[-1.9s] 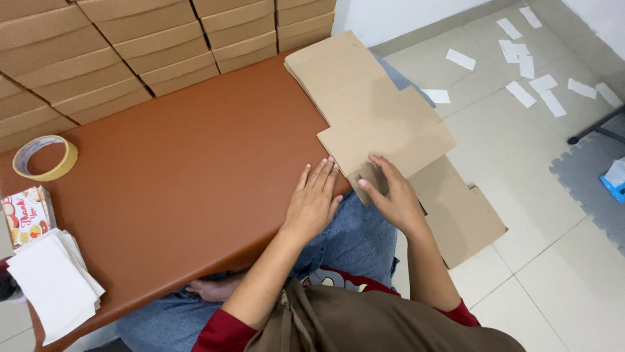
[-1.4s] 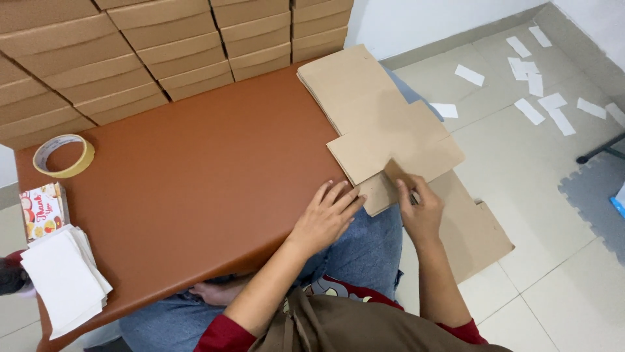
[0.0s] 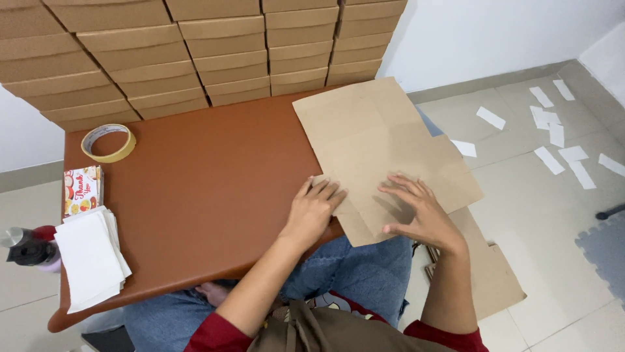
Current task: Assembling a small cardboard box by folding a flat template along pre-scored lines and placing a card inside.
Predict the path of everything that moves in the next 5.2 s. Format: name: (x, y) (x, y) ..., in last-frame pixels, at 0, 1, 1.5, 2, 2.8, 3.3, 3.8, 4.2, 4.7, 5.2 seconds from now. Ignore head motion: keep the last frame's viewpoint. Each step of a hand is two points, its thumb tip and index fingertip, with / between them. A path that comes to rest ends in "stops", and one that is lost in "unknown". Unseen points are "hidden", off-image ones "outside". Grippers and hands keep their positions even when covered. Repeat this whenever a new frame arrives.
flat brown cardboard box template: (379, 154) (248, 181) (247, 181) (249, 188) (256, 191) (258, 190) (257, 198) (265, 200) stops
left hand: (332, 204)/(346, 194) (214, 237)/(198, 243) (205, 234)/(205, 229) (226, 269)/(209, 236) (234, 222)/(208, 192) (213, 204)/(208, 177) (255, 228)/(220, 202) (259, 221)/(249, 198) (283, 217)/(277, 189) (286, 219)/(290, 192)
right hand: (375, 231)/(377, 189) (296, 212)/(295, 196) (257, 259)/(262, 222) (273, 259)/(266, 210) (292, 204)/(302, 187) (262, 234)/(243, 226) (251, 185)/(235, 164) (303, 211)/(312, 184) (281, 164)/(281, 144) (316, 226)/(317, 206)

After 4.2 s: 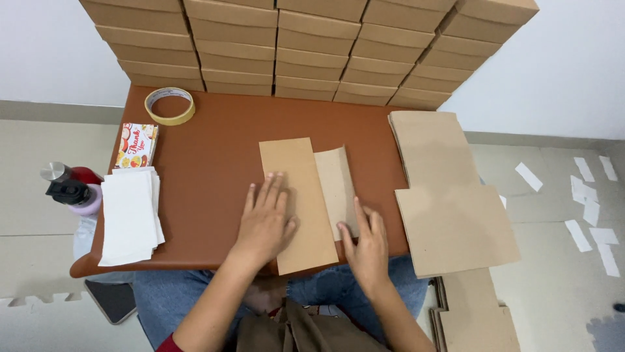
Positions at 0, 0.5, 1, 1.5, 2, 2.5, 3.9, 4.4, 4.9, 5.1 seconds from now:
flat brown cardboard box template: (305, 201) (310, 199) (307, 200) (310, 195) (301, 196) (278, 201) (282, 175) (294, 162) (292, 177) (290, 177)
left hand: (294, 222)/(289, 196) (321, 224)/(320, 195) (324, 228)/(333, 202) (336, 233)/(322, 213) (262, 234)/(260, 204) (264, 260)/(264, 214) (296, 263)/(295, 223) (275, 212)/(274, 176) (255, 247)/(269, 237) (255, 249)/(271, 242)
right hand: (340, 224)/(356, 199) (330, 171)/(334, 151) (351, 243)/(355, 222) (364, 213)/(364, 212) (386, 197)/(384, 181) (264, 263)/(264, 225) (343, 143)/(341, 141) (336, 192)/(334, 179) (357, 230)/(356, 227) (360, 240)/(352, 235)

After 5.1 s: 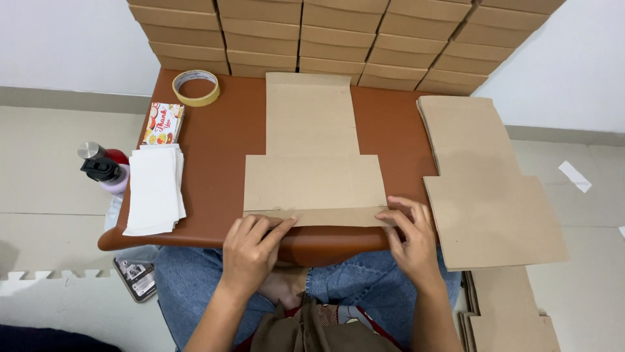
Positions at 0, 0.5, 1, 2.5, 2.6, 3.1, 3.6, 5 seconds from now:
flat brown cardboard box template: (312, 153) (318, 153) (319, 153) (313, 154) (313, 154) (307, 154) (309, 171) (312, 176)
left hand: (275, 225)/(292, 217) (294, 243)/(290, 225) (336, 255)/(339, 221) (344, 225)/(336, 194) (344, 225)/(335, 194) (343, 225)/(335, 194) (347, 246)/(340, 211) (346, 252)/(339, 218)
right hand: (386, 222)/(377, 217) (385, 245)/(380, 226) (338, 262)/(341, 232) (349, 178)/(341, 153) (345, 173)/(357, 148) (339, 171)/(335, 142) (354, 170)/(332, 144) (347, 116)/(350, 102)

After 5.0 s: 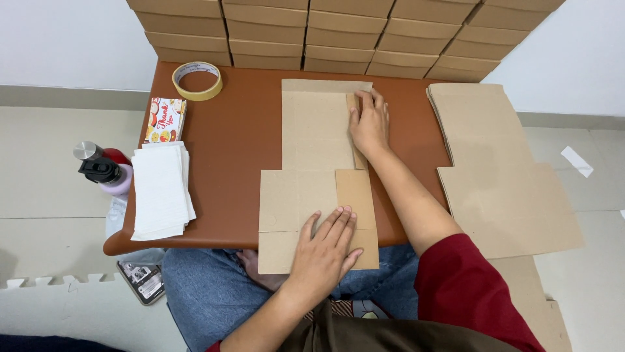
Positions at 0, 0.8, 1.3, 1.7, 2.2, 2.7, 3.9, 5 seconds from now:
flat brown cardboard box template: (322, 172) (322, 171) (322, 170) (324, 163) (330, 165) (333, 161) (338, 155) (345, 152)
left hand: (363, 249)/(354, 215) (363, 248)/(354, 214) (363, 248)/(354, 214) (373, 235)/(361, 203) (336, 251)/(319, 221) (320, 276)/(289, 251) (325, 236)/(325, 214) (335, 208)/(337, 184)
right hand: (355, 109)/(357, 94) (356, 107)/(363, 81) (347, 105)/(356, 76) (370, 93)/(384, 68) (376, 252)/(369, 209) (345, 262)/(344, 224) (337, 261)/(332, 229) (333, 258)/(333, 227)

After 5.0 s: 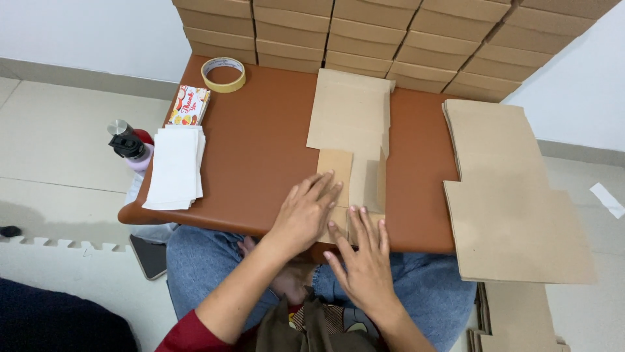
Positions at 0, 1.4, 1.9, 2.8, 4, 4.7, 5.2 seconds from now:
flat brown cardboard box template: (351, 152) (336, 179) (337, 179) (340, 178) (341, 176) (328, 163) (331, 165)
left hand: (335, 205)/(340, 183) (315, 194)/(285, 173) (320, 185)/(318, 161) (321, 163)/(318, 133) (306, 114)/(305, 94) (301, 173)/(295, 144) (366, 227)/(372, 224)
right hand: (326, 253)/(329, 222) (326, 278)/(321, 243) (326, 278)/(321, 243) (326, 279)/(320, 245) (340, 275)/(327, 245) (422, 229)/(431, 205) (405, 228)/(408, 226)

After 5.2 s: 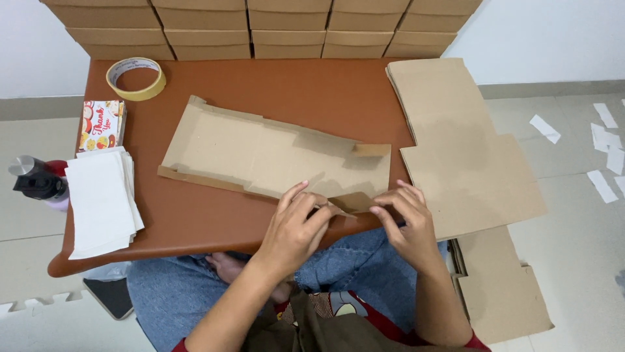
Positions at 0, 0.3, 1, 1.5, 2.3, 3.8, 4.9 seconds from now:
flat brown cardboard box template: (280, 159) (275, 156) (273, 154) (274, 155) (271, 153) (306, 152) (307, 154)
left hand: (330, 216)/(336, 212) (334, 217)/(334, 221) (340, 212)/(335, 221) (338, 210)/(336, 218) (339, 205)/(334, 214) (286, 232)/(279, 214) (274, 219)/(271, 218)
right hand: (369, 207)/(372, 205) (344, 206)/(345, 205) (350, 202)/(347, 201) (348, 197)/(347, 199) (348, 198)/(342, 198) (312, 215)/(310, 214) (281, 226)/(289, 238)

